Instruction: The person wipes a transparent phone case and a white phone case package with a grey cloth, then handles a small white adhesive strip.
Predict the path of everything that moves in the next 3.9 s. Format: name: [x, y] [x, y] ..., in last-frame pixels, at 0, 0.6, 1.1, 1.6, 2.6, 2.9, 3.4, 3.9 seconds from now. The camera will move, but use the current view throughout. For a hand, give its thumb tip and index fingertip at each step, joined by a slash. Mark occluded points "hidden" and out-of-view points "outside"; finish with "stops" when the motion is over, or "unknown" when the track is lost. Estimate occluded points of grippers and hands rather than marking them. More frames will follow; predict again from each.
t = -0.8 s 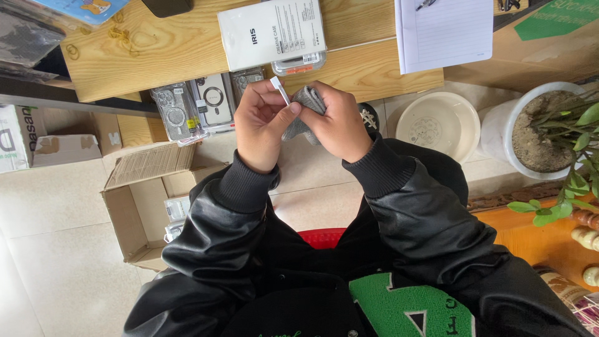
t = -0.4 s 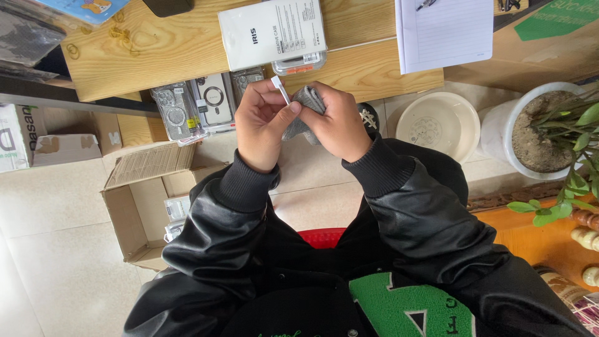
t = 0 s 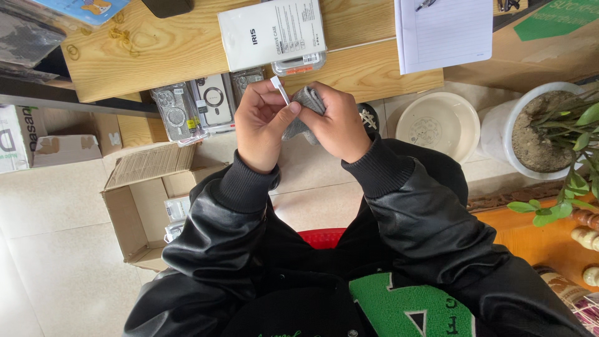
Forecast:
grey cloth: [305, 109] [308, 109] [309, 111] [310, 113] [311, 117] [350, 88] [360, 82] [336, 99]
small white adhesive strip: [282, 91] [279, 89] [278, 88] [279, 89] [278, 93] [320, 55] [337, 42] [302, 74]
white IRIS phone case package: [272, 33] [272, 33] [272, 33] [272, 33] [272, 33] [272, 33] [271, 30] [274, 55]
left hand: [302, 106]/[285, 88] [295, 104]/[280, 88] [296, 106]/[281, 90] [299, 107]/[282, 91] [285, 101]/[282, 108] [289, 99]/[284, 91] [251, 56]/[221, 37] [204, 45]/[217, 51]
right hand: [294, 103]/[300, 112] [290, 110]/[292, 105] [290, 104]/[290, 99] [292, 107]/[290, 105] [296, 109]/[293, 107] [336, 69]/[338, 67] [353, 59]/[353, 57] [317, 86]/[319, 81]

